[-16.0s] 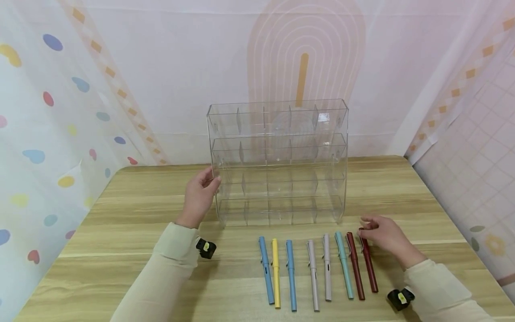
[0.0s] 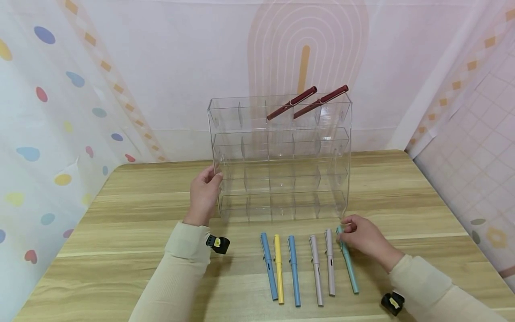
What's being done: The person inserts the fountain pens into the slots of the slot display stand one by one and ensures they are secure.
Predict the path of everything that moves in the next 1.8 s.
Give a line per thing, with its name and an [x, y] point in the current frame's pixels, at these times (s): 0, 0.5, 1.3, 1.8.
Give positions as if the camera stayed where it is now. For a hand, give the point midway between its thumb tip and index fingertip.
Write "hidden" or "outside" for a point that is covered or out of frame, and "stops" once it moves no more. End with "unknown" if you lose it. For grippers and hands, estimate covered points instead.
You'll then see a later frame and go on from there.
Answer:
mint green fountain pen: [348, 260] [348, 259] [348, 250] [345, 221]
right hand: [327, 229] [324, 233] [329, 220] [335, 192]

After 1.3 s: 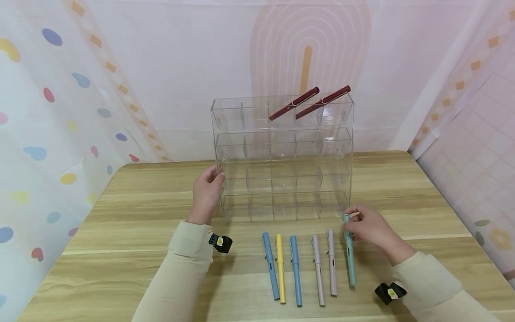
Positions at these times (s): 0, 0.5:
mint green fountain pen: [350, 250] [347, 221]
right hand: [331, 220] [337, 192]

